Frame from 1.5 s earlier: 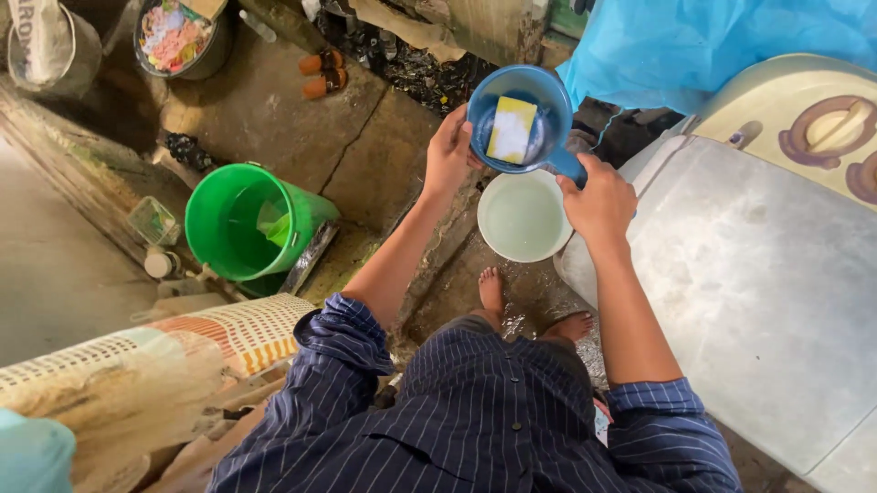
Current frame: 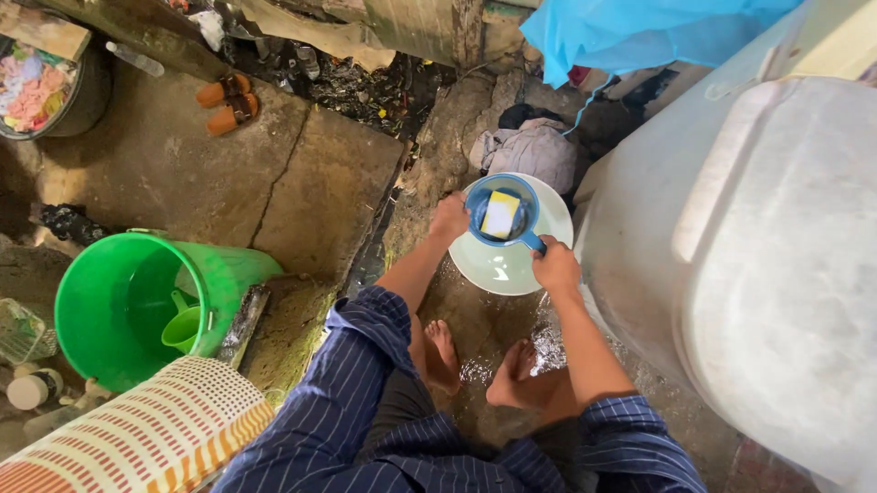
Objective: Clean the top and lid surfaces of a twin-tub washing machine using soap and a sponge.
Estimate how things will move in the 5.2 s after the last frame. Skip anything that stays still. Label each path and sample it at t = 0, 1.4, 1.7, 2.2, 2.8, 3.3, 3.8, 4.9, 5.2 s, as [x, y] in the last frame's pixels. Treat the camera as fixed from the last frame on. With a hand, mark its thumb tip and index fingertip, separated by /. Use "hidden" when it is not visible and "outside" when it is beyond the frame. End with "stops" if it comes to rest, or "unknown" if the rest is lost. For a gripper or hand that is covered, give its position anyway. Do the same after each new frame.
left hand: [469, 209]/[466, 198] [473, 204]/[475, 199] [474, 206]/[476, 199] [476, 205]/[478, 200] [478, 207]/[479, 201] [478, 208]/[479, 202] [478, 209]/[481, 203] [479, 207]/[479, 204] [489, 200]/[485, 201]
right hand: [535, 252]/[541, 236] [515, 235]/[521, 222] [513, 235]/[520, 220] [514, 234]/[517, 221] [515, 236]/[515, 230] [516, 238]/[518, 228] [515, 240]/[520, 226] [516, 240]/[518, 227] [516, 244]/[516, 240]

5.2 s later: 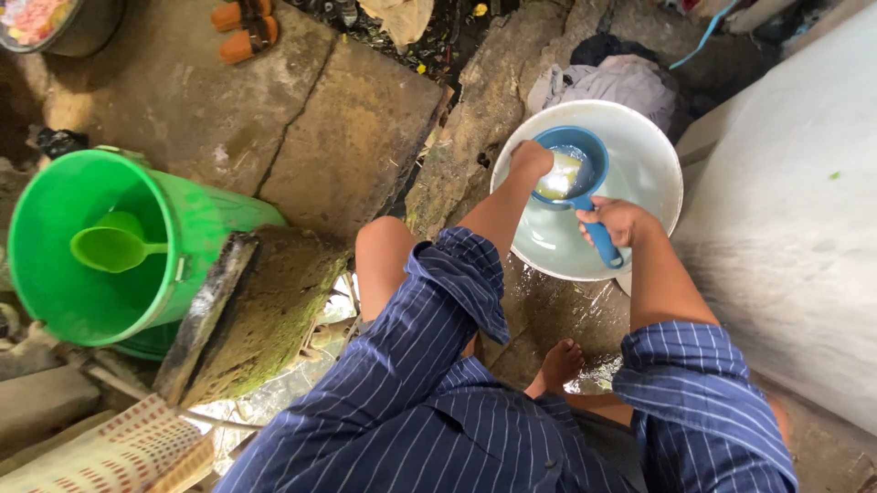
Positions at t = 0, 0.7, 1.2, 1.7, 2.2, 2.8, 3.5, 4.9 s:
blue plastic water dipper: [570, 167] [570, 179] [571, 180] [569, 177] [570, 177] [569, 177] [565, 179] [630, 176]
yellow and green sponge: [562, 173] [563, 185] [562, 183] [561, 181] [561, 181] [560, 181] [559, 181] [623, 175]
left hand: [543, 155]/[538, 157] [544, 168]/[533, 165] [543, 166]/[534, 164] [542, 165]/[532, 162] [544, 163]/[534, 162] [543, 165]/[535, 164] [544, 165]/[537, 165] [569, 165]/[572, 140]
right hand: [575, 214]/[574, 211] [574, 218]/[574, 218] [575, 220]/[576, 221] [573, 220]/[575, 218] [575, 220]/[577, 216] [572, 220]/[574, 217] [572, 221]/[573, 216] [615, 238]/[617, 233]

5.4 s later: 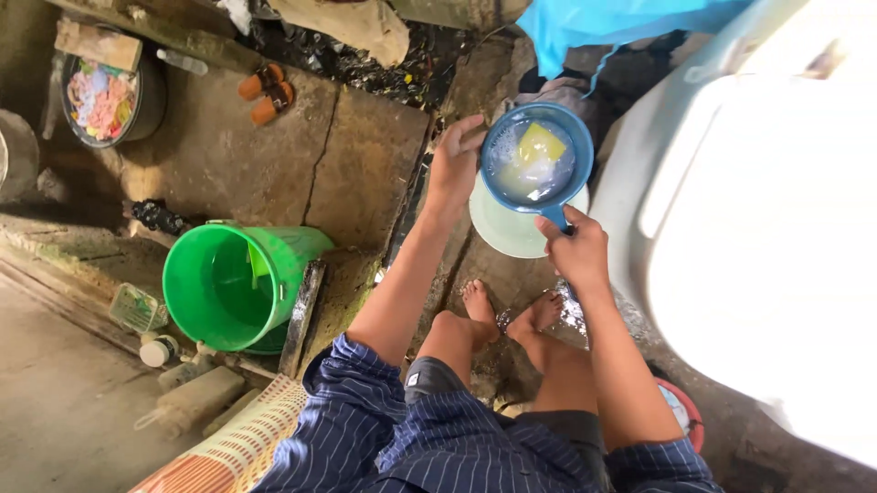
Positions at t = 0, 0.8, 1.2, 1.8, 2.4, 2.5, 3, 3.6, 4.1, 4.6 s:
blue plastic water dipper: [537, 160] [690, 157] [805, 183] [823, 178] [834, 168] [839, 166] [831, 177] [837, 173] stops
yellow and green sponge: [534, 155] [669, 160] [775, 187] [801, 189] [839, 177] [815, 169] hidden hidden [757, 163] [763, 176]
left hand: [473, 155]/[481, 118] [570, 147]/[614, 98] [676, 151]/[746, 109] [817, 79]/[765, 90] [858, 63]/[758, 113] [859, 63]/[760, 118] [837, 79]/[747, 133] [840, 75]/[760, 131] [834, 79]/[758, 127] [833, 77]/[751, 133]
right hand: [539, 219]/[543, 222] [674, 260]/[677, 236] [792, 288]/[799, 265] outside [824, 219]/[858, 149] [786, 223]/[819, 137] [748, 209]/[742, 153] [795, 187]/[768, 186] [757, 177]/[749, 155] [760, 208]/[757, 142]

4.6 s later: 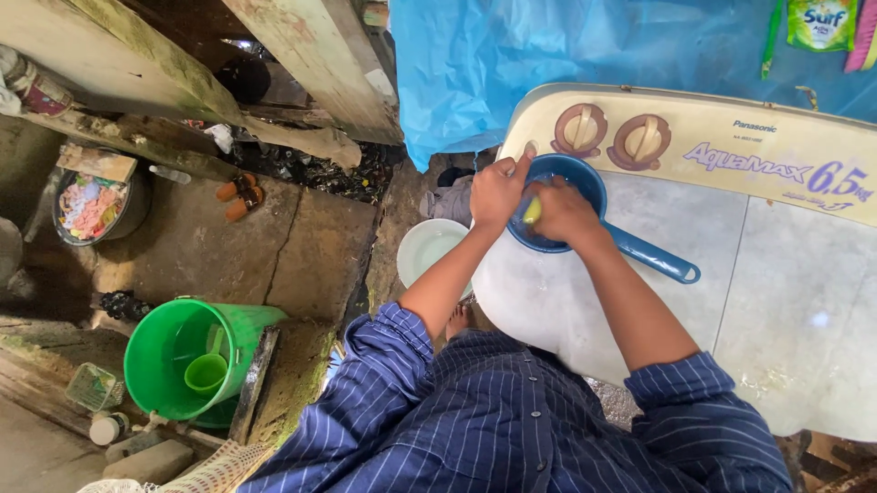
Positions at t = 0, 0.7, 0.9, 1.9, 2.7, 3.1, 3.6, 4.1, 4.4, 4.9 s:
yellow and green sponge: [533, 210] [577, 168] [579, 166] [547, 208] [547, 212] [547, 213] [572, 183] [572, 156] [575, 162] [571, 169]
right hand: [534, 229]/[527, 190] [590, 177]/[556, 163] [596, 176]/[567, 170] [544, 233]/[531, 188] [553, 238]/[548, 227] [548, 236]/[536, 190] [562, 213]/[524, 157] [582, 162]/[558, 137] [573, 162]/[558, 161] [567, 161]/[559, 164]

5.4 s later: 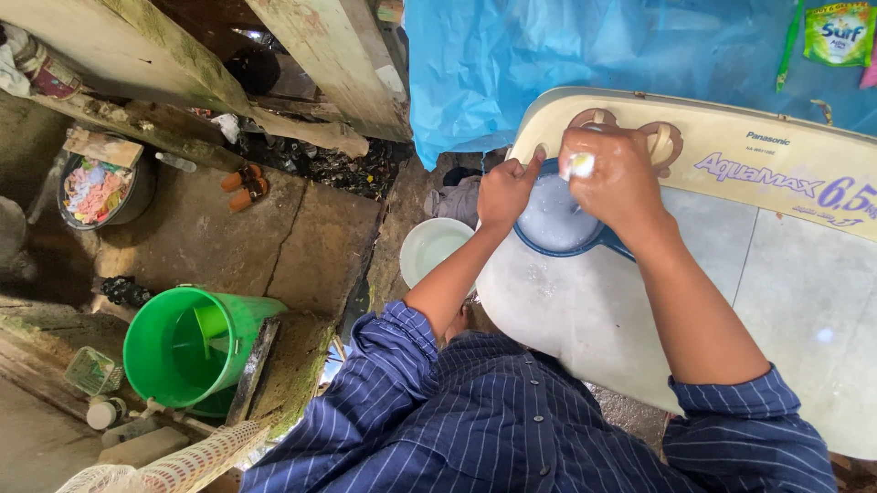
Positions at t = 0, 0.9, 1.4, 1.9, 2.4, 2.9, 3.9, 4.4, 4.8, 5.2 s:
yellow and green sponge: [580, 164] [544, 215] [551, 198] [560, 173] [565, 152] [575, 161] [555, 190] [543, 221] [546, 214] [550, 206]
right hand: [580, 165]/[570, 164] [553, 232]/[543, 191] [558, 232]/[547, 221] [558, 213]/[542, 146] [578, 164]/[548, 130] [576, 160]/[561, 158] [560, 202]/[550, 172] [550, 230]/[544, 200] [546, 225]/[548, 222] [557, 215]/[539, 187]

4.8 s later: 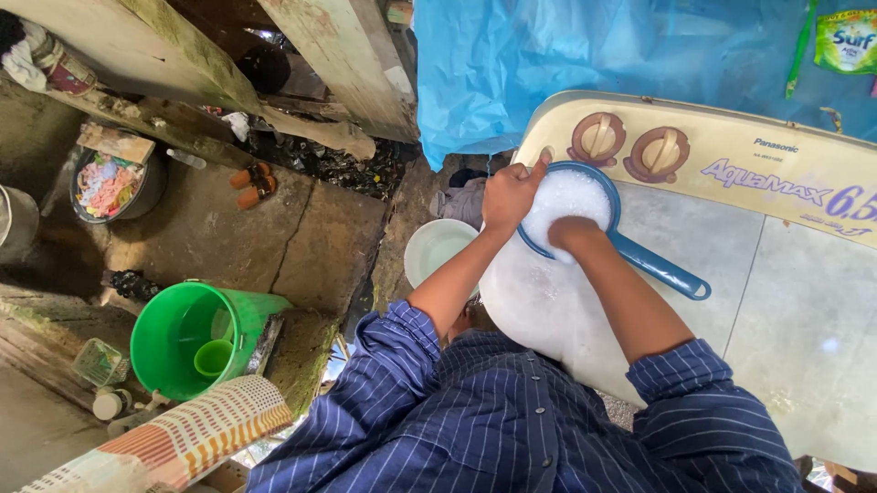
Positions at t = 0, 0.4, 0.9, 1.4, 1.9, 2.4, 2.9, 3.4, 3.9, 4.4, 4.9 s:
yellow and green sponge: [556, 217] [560, 209] [586, 156] [593, 141] [600, 148] [586, 154] [551, 210] [555, 212] [560, 214] [585, 186] [584, 159]
right hand: [555, 227]/[557, 224] [567, 218]/[549, 189] [580, 198]/[575, 104] [596, 152]/[569, 127] [593, 145]/[584, 150] [583, 157]/[578, 156] [560, 237]/[541, 188] [561, 226]/[564, 228] [566, 225]/[555, 196] [594, 187]/[566, 133] [597, 170]/[572, 149]

